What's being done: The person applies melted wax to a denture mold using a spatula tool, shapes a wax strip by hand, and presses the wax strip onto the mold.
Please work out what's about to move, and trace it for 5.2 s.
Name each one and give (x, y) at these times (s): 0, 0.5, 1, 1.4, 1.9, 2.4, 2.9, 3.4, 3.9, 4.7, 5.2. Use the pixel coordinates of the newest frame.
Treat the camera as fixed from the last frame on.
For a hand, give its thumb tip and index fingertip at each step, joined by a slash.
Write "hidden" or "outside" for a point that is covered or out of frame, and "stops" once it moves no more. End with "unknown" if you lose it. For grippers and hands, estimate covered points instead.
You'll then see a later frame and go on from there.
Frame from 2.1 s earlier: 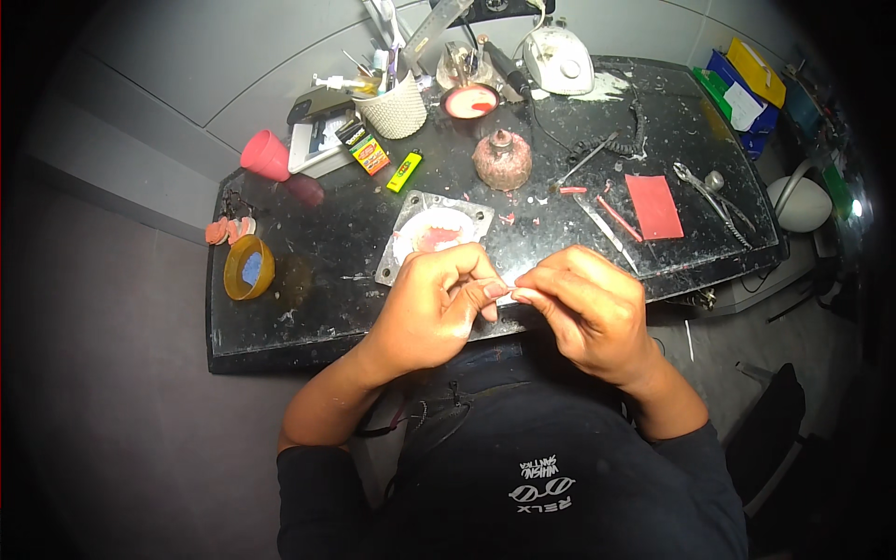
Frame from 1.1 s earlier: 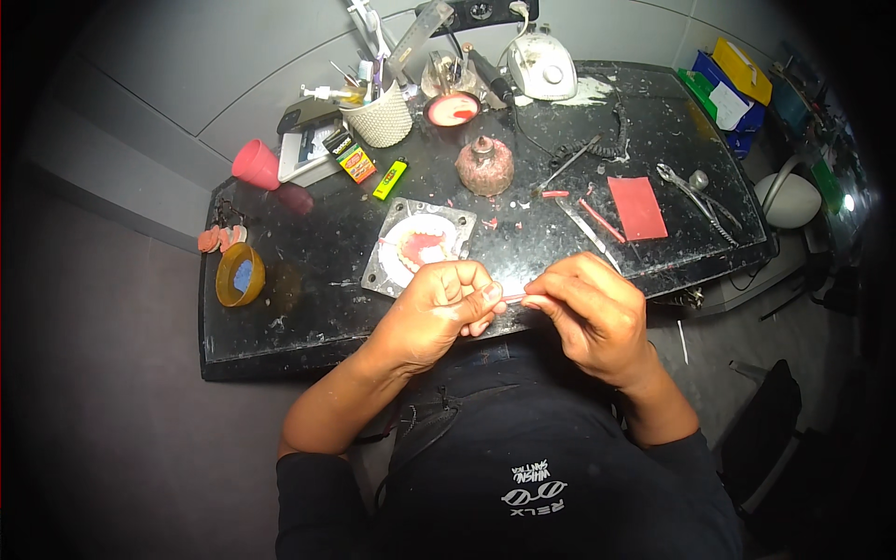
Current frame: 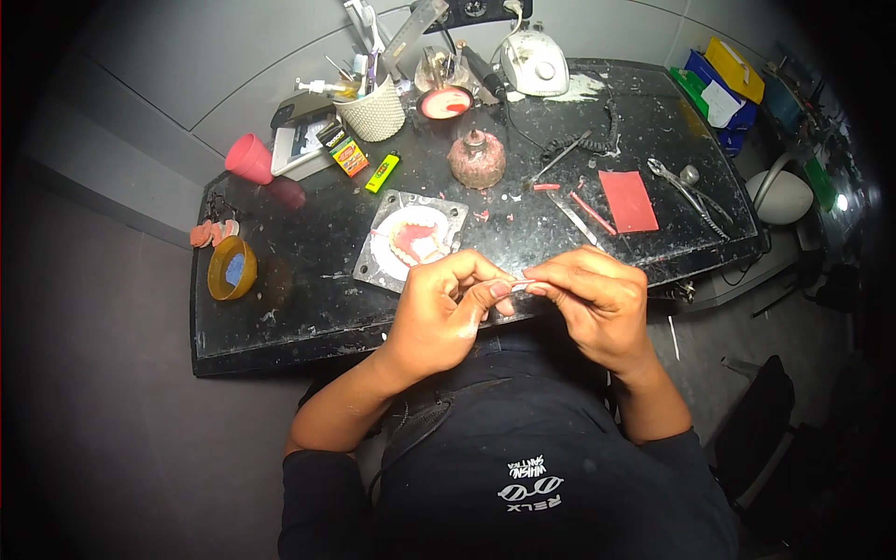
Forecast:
metal wax spatula: (577, 223) (577, 223) (583, 228) (586, 225) (578, 312) (575, 313) (574, 311) (573, 319) (611, 301) (604, 242) (604, 242)
rolled pink wax strip: (519, 284) (525, 272) (538, 265) (537, 269) (542, 267) (538, 268) (538, 268) (539, 268) (536, 269) (505, 328) (496, 336)
left hand: (504, 279)/(507, 284) (508, 272)/(505, 274) (513, 278)/(508, 275) (518, 277)/(514, 268) (529, 270)/(525, 265) (529, 272)/(526, 268) (530, 272)/(526, 268) (530, 270)/(527, 269) (528, 268)/(524, 264) (500, 322)/(498, 312) (505, 329)/(506, 321)
right hand: (539, 281)/(535, 268) (549, 272)/(545, 259) (600, 244)/(607, 236) (613, 243)/(612, 236) (553, 282)/(556, 272) (554, 279)/(554, 271) (555, 278)/(555, 270) (555, 279)/(552, 272) (584, 255)/(584, 252) (544, 339)/(546, 294) (506, 350)/(504, 326)

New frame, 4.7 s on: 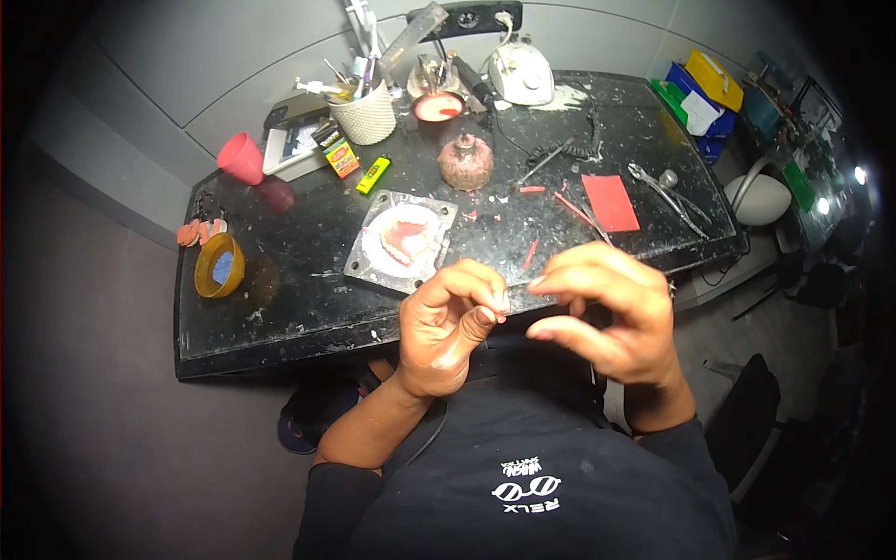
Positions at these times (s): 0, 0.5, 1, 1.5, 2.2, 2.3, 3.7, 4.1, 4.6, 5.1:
rolled pink wax strip: (500, 316) (492, 324) (495, 323) (506, 327) (518, 315) (521, 321) (517, 344) (513, 325) stops
left hand: (495, 310)/(493, 301) (499, 317)/(500, 310) (502, 316)/(503, 313) (501, 324)/(504, 317) (501, 310)/(511, 309) (514, 317)/(523, 315) (532, 332)/(518, 334) (515, 318)/(504, 324) (521, 317)/(510, 328) (516, 311)/(501, 321)
right hand: (539, 325)/(540, 280) (502, 337)/(501, 311) (503, 327)/(509, 312) (497, 339)/(503, 306) (530, 324)/(541, 302) (523, 323)/(536, 304) (525, 341)/(535, 327) (536, 327)/(545, 314) (545, 328)/(544, 316) (546, 322)/(543, 313)

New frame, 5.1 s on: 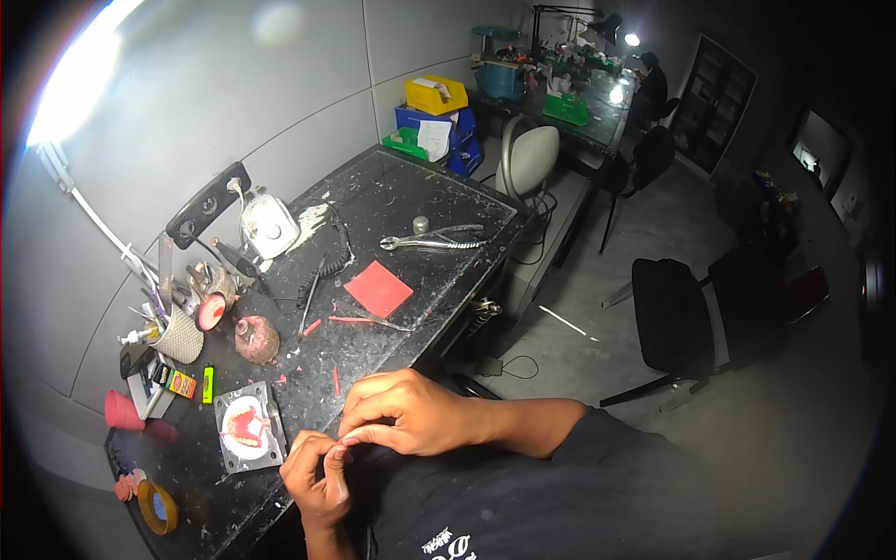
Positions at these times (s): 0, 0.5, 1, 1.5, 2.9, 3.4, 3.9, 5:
rolled pink wax strip: (343, 444) (342, 444) (287, 433) (264, 423) hidden hidden (262, 426) (267, 444)
left hand: (342, 436)/(340, 448) (334, 440)/(336, 448) (191, 439)/(198, 442) (244, 455)/(228, 425) (127, 347)/(124, 332) (134, 392)/(130, 378) (215, 404)/(205, 386) (253, 434)/(231, 382)
right hand: (354, 435)/(350, 429) (352, 439)/(344, 431) (295, 429)/(294, 422) (268, 422)/(271, 416) (270, 427)/(266, 419) (272, 418)/(263, 402) (277, 409)/(268, 385) (284, 454)/(273, 447)

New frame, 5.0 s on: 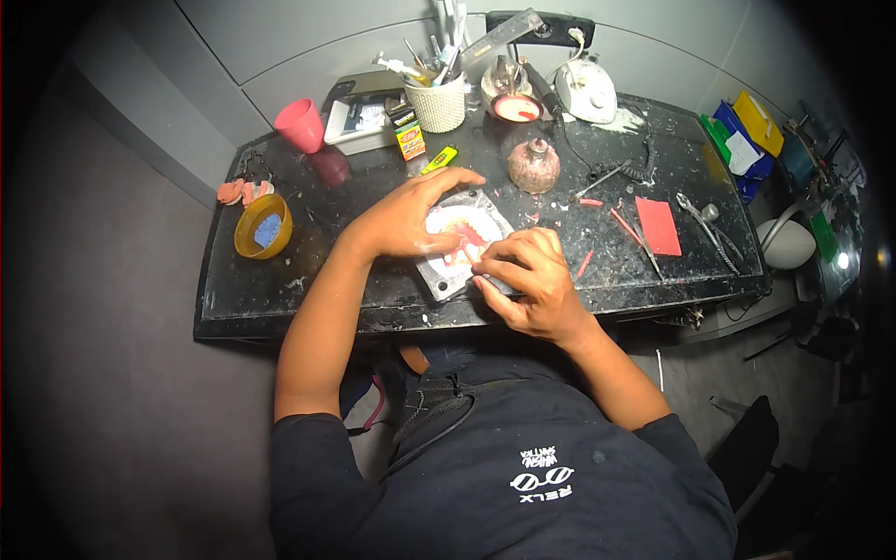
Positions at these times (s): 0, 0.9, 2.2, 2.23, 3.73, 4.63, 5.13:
metal wax spatula: (644, 244) (644, 244) hidden hidden (593, 175) (566, 190) (536, 225)
left hand: (459, 238)/(480, 178) (456, 238)/(481, 182) (472, 247)/(487, 183) (472, 247)/(487, 184) (478, 248)/(494, 189) (475, 250)/(493, 190) (470, 247)/(493, 189)
right hand: (486, 280)/(486, 266) (485, 281)/(485, 266) (583, 234)/(586, 227) (607, 233)/(611, 225) (552, 174)/(553, 169) (543, 198)/(537, 193) (507, 247)/(504, 238)

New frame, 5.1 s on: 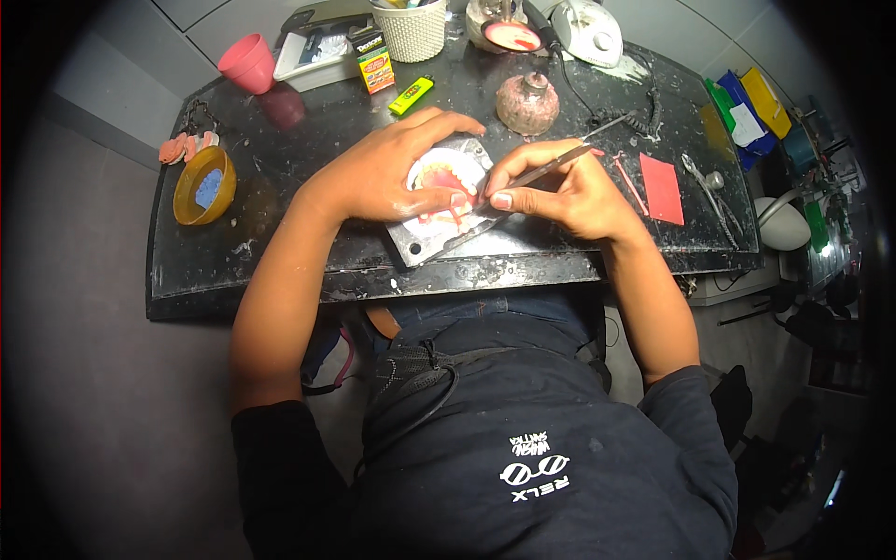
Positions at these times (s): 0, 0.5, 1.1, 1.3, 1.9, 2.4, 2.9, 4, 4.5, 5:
metal wax spatula: (533, 175) (555, 159) (582, 141) (581, 150) (577, 176) stops

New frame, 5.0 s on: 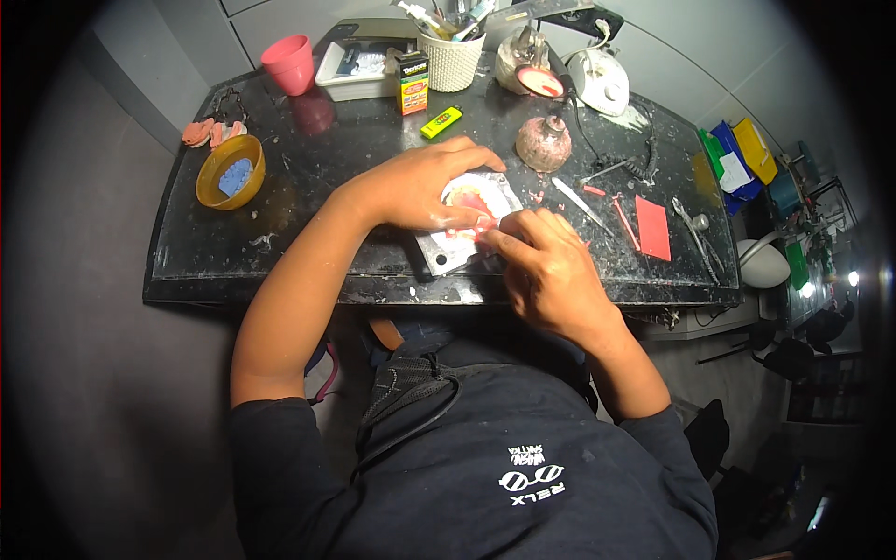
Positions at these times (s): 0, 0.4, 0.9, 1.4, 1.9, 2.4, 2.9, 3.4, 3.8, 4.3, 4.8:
metal flask with denture mold: (470, 220) (469, 218) (469, 217) (470, 215) (470, 215) (470, 215) (465, 216) (458, 225) (445, 223) stops
rolled pink wax strip: (479, 231) (475, 225) (475, 223) (474, 223) (475, 224) (475, 226) (473, 230) (444, 248) (429, 225) stops
left hand: (481, 218)/(499, 166) (465, 201)/(491, 162) (459, 207)/(491, 163) (449, 208)/(456, 197) (441, 244)/(458, 219) (446, 249)/(462, 217) (448, 254)/(463, 213) (437, 267)/(446, 229) (436, 265)/(442, 242) stops
right hand: (512, 262)/(491, 234) (505, 260)/(492, 236) (505, 262)/(492, 238) (500, 265)/(490, 239) (505, 266)/(491, 238) (505, 264)/(490, 237) (532, 234)/(521, 201) (521, 266)/(512, 242) (481, 247)/(465, 213) (479, 244)/(458, 213) (476, 245)/(454, 210)

